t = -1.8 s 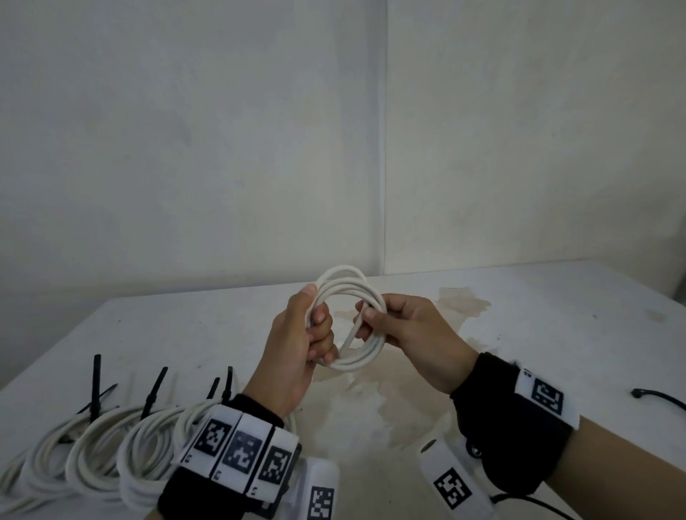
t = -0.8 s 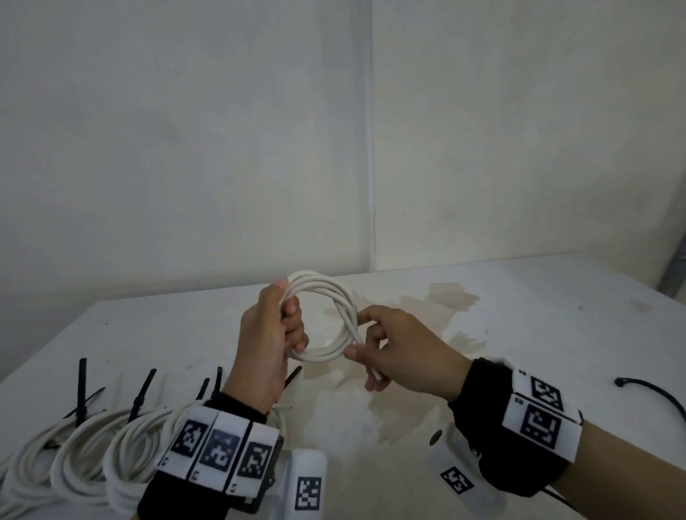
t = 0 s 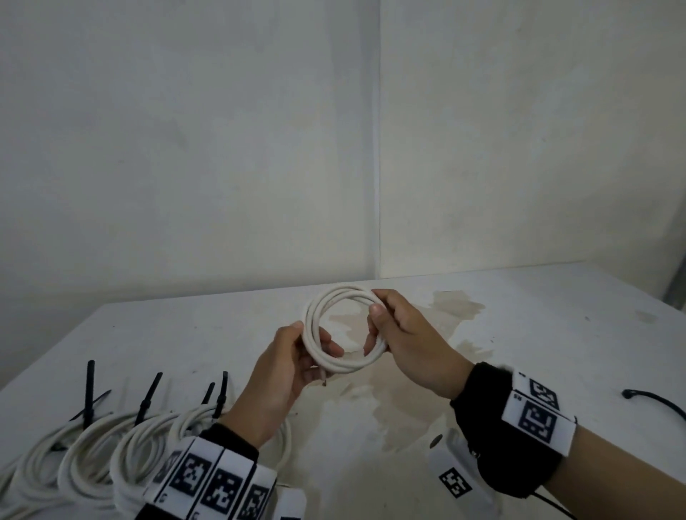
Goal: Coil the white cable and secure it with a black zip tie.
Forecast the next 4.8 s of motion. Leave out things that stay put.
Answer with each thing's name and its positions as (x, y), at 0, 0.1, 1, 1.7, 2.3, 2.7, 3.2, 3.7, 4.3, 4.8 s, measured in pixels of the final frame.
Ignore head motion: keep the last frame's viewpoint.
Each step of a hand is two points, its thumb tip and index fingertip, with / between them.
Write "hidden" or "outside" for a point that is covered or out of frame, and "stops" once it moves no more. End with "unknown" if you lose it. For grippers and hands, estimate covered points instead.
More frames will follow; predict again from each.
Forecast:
white cable coil: (345, 329) (347, 338) (371, 371) (368, 358) (370, 355) (365, 358) (377, 354) (414, 361) (479, 367) (493, 362)
black zip tie: (662, 401) (662, 401) (662, 401) (662, 401) (662, 401) (662, 401) (662, 401) (662, 401) (685, 411) outside
left hand: (298, 321)/(331, 341) (297, 310)/(333, 337) (359, 306)/(349, 348) (344, 298)/(337, 339) (351, 298)/(353, 345) (345, 302)/(336, 342) (351, 305)/(367, 346) (399, 312)/(395, 341) (456, 318)/(456, 345) (468, 316)/(468, 343)
right hand: (367, 301)/(353, 301) (364, 305)/(351, 307) (367, 315)/(352, 324) (366, 313)/(357, 302) (385, 297)/(389, 301) (383, 298)/(358, 310) (377, 305)/(366, 331) (410, 311)/(388, 319) (559, 336)/(552, 327) (680, 410)/(685, 413)

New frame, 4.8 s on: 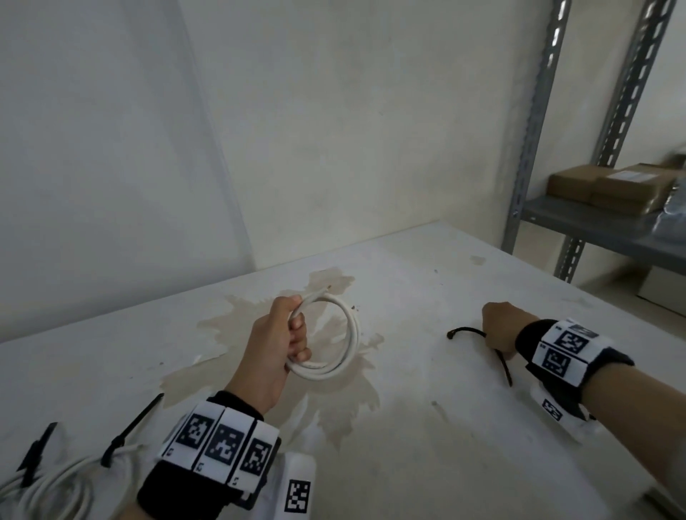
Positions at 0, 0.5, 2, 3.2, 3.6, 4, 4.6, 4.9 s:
white cable coil: (323, 337) (265, 334) (228, 359) (230, 359) (219, 357) (210, 356) (225, 385) (218, 384)
black zip tie: (488, 338) (276, 338) (159, 335) (154, 326) (138, 332) (124, 327) (147, 326) (138, 330)
left hand: (298, 297)/(294, 325) (235, 297)/(234, 327) (204, 313)/(219, 321) (204, 308)/(234, 310) (191, 306)/(219, 308) (184, 303)/(202, 310) (215, 329)/(225, 340) (204, 320)/(219, 342)
right hand: (488, 333)/(488, 336) (293, 332)/(293, 330) (218, 316)/(213, 338) (207, 318)/(208, 341) (203, 322)/(205, 341) (205, 275)/(203, 289) (218, 263)/(211, 285) (200, 314)/(201, 324)

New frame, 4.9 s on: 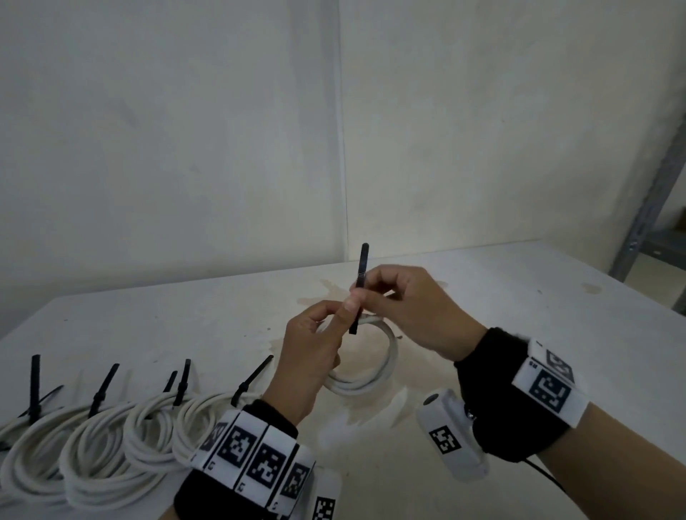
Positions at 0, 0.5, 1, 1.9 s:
white cable coil: (360, 355) (364, 351) (336, 349) (268, 393)
black zip tie: (359, 289) (367, 270) (333, 281) (263, 362)
left hand: (355, 295)/(363, 318) (360, 295)/(365, 314) (330, 289)/(334, 309) (243, 374)/(236, 366)
right hand: (350, 289)/(351, 298) (355, 264)/(365, 283) (341, 284)/(329, 312) (273, 352)/(278, 357)

